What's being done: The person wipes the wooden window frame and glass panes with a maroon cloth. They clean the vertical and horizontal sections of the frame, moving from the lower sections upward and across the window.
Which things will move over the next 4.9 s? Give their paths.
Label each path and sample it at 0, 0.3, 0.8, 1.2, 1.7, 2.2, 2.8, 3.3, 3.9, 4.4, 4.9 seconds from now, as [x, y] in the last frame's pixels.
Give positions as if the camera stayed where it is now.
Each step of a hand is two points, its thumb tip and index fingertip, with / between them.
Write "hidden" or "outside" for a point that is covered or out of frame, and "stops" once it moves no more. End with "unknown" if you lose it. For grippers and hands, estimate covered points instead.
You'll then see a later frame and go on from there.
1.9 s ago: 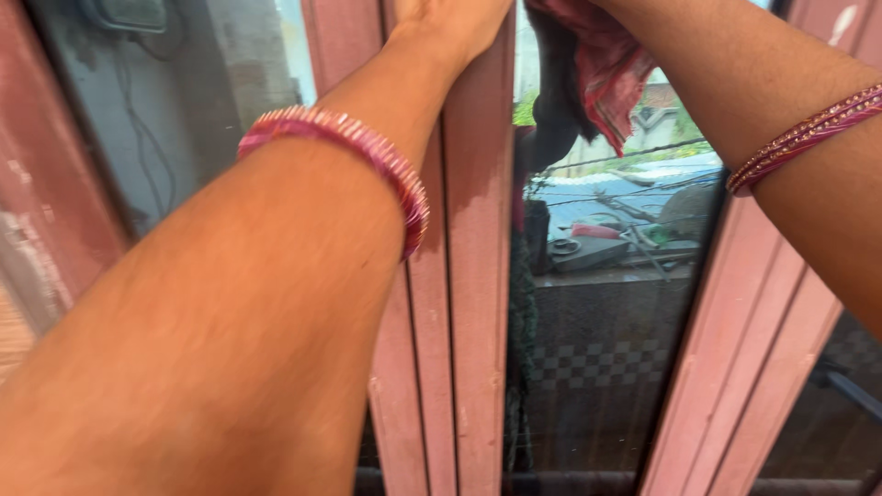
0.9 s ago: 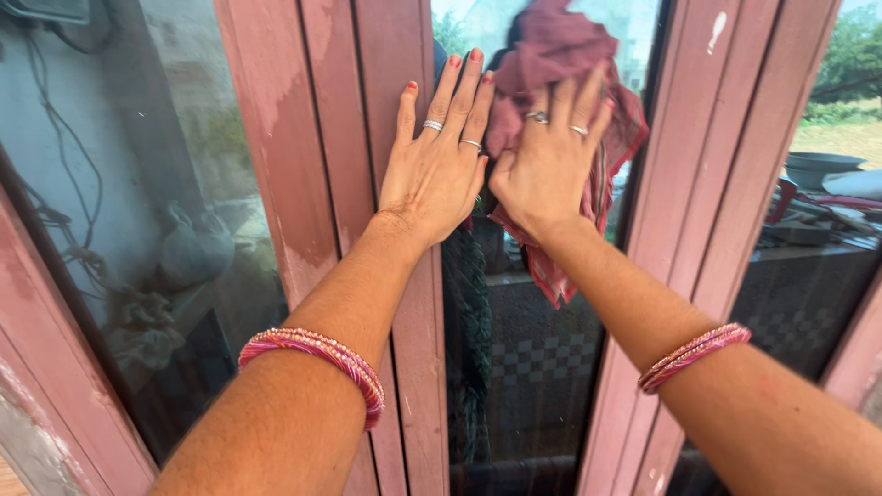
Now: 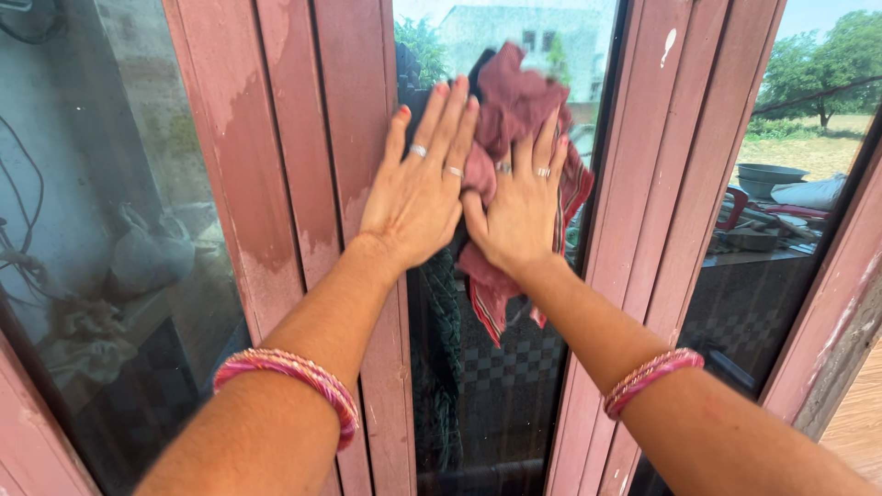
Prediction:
maroon cloth: [521, 172] [503, 221] [488, 225] [511, 210] [527, 245] [510, 274] [508, 298] [494, 328] [511, 336] [523, 301] [501, 450]
left hand: [457, 192]/[465, 102] [442, 253]/[448, 156] [437, 242]/[432, 149] [420, 260]/[422, 173] [418, 291]/[436, 214] [411, 297]/[429, 233] [419, 297]/[446, 250] [432, 305]/[449, 260] [439, 325]/[484, 299] [433, 333]/[435, 282] [448, 482]/[457, 434]
right hand: [465, 194]/[495, 150] [447, 249]/[473, 188] [447, 241]/[472, 189] [466, 235]/[483, 192] [483, 267]/[507, 236] [477, 301]/[482, 245] [475, 312]/[494, 276] [465, 336]/[481, 289] [476, 329]/[493, 302] [505, 295]/[520, 263] [486, 441]/[492, 411]

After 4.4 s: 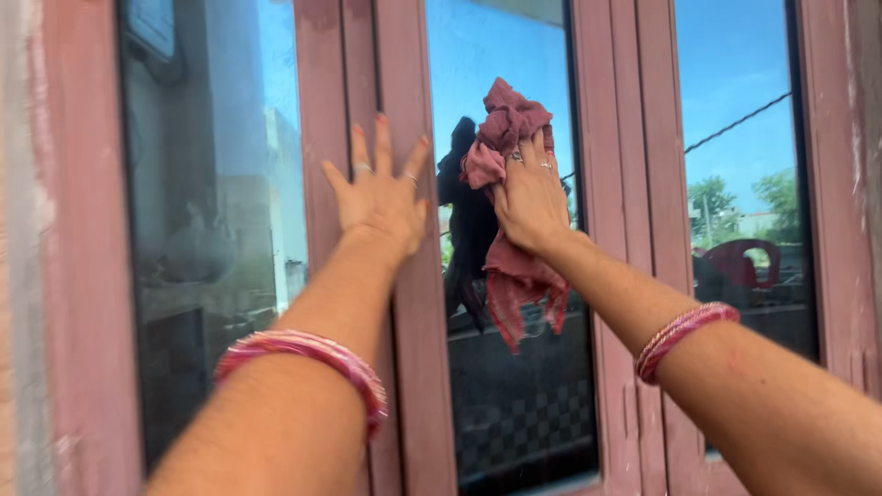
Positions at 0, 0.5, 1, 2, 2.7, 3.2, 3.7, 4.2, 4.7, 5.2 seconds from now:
maroon cloth: [517, 200] [515, 381] [533, 443] [529, 379] [520, 391] [499, 394] [498, 468] [526, 430] [530, 441] [490, 478]
left hand: [426, 204]/[425, 138] [451, 394]/[456, 312] [480, 466]/[475, 380] [448, 387]/[441, 324] [439, 365]/[416, 320] [430, 365]/[411, 320] [439, 434]/[411, 384] [430, 445]/[415, 401] [439, 449]/[412, 409] [405, 442]/[404, 396]
right hand: [497, 192]/[507, 159] [495, 361]/[500, 327] [513, 424]/[509, 363] [498, 376]/[506, 307] [494, 378]/[497, 324] [466, 383]/[479, 328] [464, 466]/[469, 410] [499, 432]/[506, 382] [507, 443]/[504, 396] [464, 484]/[449, 437]

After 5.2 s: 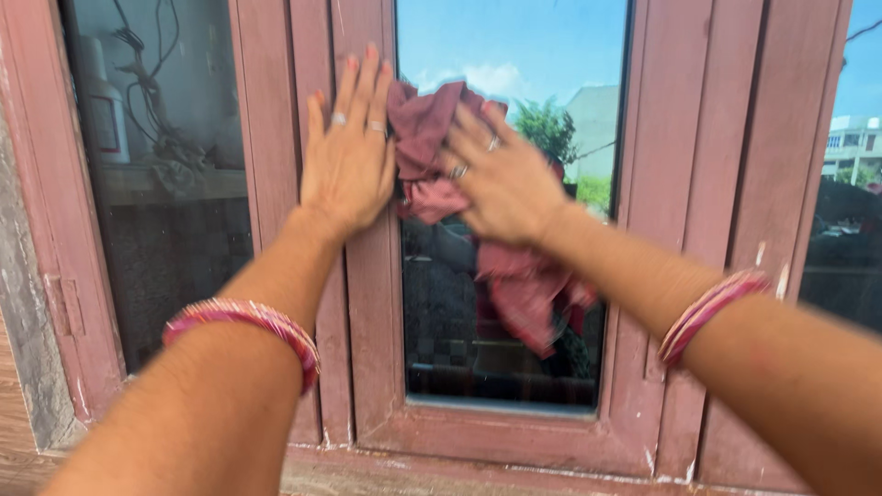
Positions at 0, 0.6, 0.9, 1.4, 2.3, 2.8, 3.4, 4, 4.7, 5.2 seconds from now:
maroon cloth: [489, 200] [491, 195] [481, 211] [453, 83] [379, 47] [362, 27] outside [303, 88] [359, 190] [410, 152]
left hand: [391, 139]/[379, 60] [396, 116]/[377, 39] [400, 115]/[377, 40] [340, 26]/outside outside outside outside [210, 40]/outside [276, 93]/[250, 8] [337, 100]/[308, 18]
right hand: [457, 201]/[441, 140] [468, 182]/[468, 117] [462, 193]/[470, 141] [419, 35]/outside [334, 22]/outside [318, 4]/outside outside [248, 84]/[244, 28] [327, 185]/[318, 126] [381, 116]/[377, 60]

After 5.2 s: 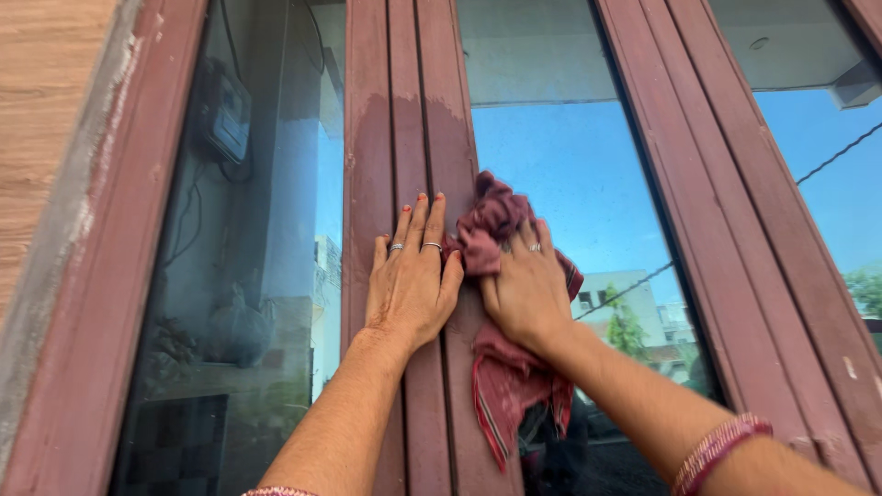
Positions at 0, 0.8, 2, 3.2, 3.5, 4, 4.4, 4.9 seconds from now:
maroon cloth: [513, 303] [563, 372] [592, 458] [607, 482] [564, 414] outside outside outside
left hand: [456, 259]/[437, 199] [508, 310]/[481, 247] [542, 418]/[506, 341] outside/[511, 412] [494, 443]/[475, 357] outside/[488, 403] [522, 492]/[486, 398] outside/[496, 403]
right hand: [486, 273]/[480, 230] [519, 352]/[519, 300] [541, 448]/[558, 395] [581, 485]/[560, 431] [527, 412]/[522, 358] outside/[541, 488] outside/[550, 455] outside

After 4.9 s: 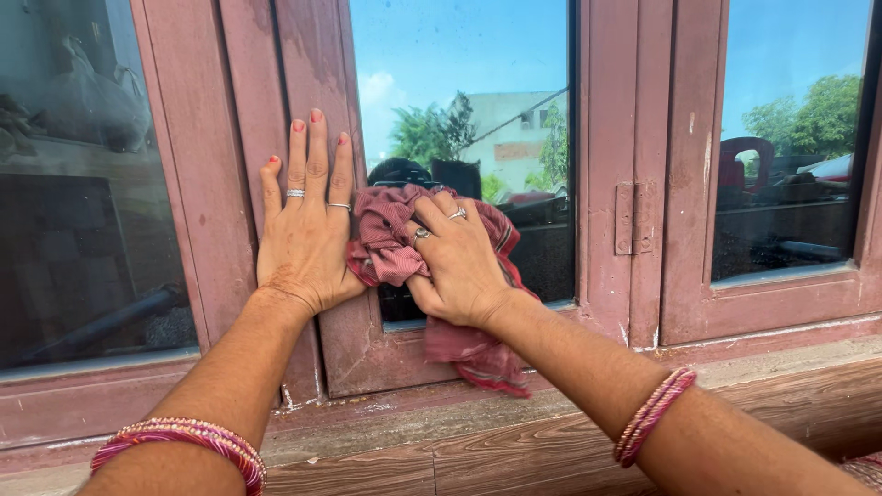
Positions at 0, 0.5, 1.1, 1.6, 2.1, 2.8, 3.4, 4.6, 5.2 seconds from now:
maroon cloth: [436, 269] [429, 294] [464, 285] [423, 292] [425, 322] [346, 216] [352, 251] [476, 322] [494, 360]
left hand: [405, 257]/[336, 133] [391, 237]/[334, 136] [389, 239]/[337, 134] [368, 244]/[336, 134] [399, 240]/[334, 139] [298, 241]/[273, 159] [314, 265]/[270, 156] [349, 355]/[346, 232] [443, 386]/[447, 262]
right hand: [414, 276]/[412, 242] [402, 294]/[410, 275] [445, 297]/[429, 267] [393, 280]/[402, 250] [399, 325]/[412, 312] [329, 239]/[340, 177] [317, 260]/[322, 216] [475, 333]/[467, 303] [489, 346]/[487, 333]

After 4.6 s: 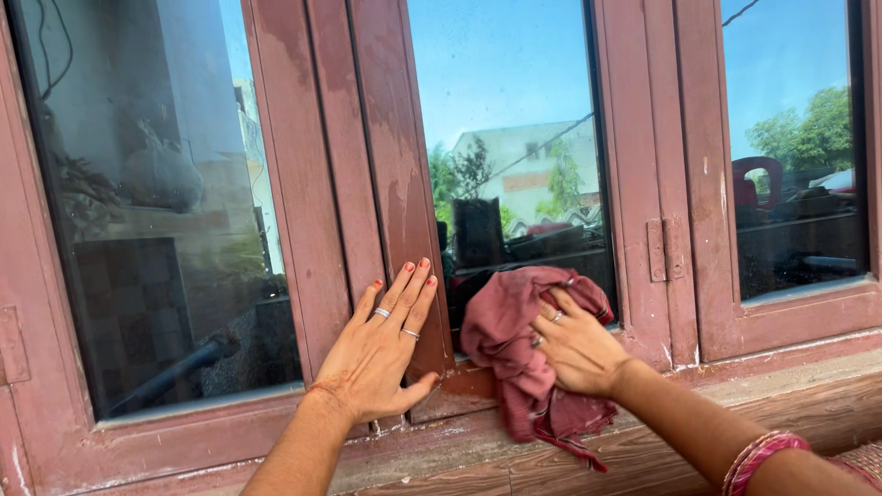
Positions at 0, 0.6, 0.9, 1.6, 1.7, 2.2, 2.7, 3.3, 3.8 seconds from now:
maroon cloth: [535, 347] [553, 380] [612, 362] [512, 375] [517, 383] [631, 358] [663, 326] [667, 264] [663, 209]
left hand: [436, 380]/[430, 275] [516, 404]/[512, 296] [559, 392]/[557, 295] [484, 418]/[473, 300] [489, 416]/[478, 299] [605, 398]/[568, 289] [644, 360]/[592, 263] [675, 303]/[605, 209] [624, 257]/[599, 192]
right hand: [536, 356]/[524, 330] [547, 368]/[543, 357] [599, 361]/[603, 345] [476, 386]/[486, 366] [488, 390]/[492, 369] [617, 333]/[612, 326] [649, 329]/[639, 304] [654, 225]/[643, 215] [633, 241]/[631, 196]

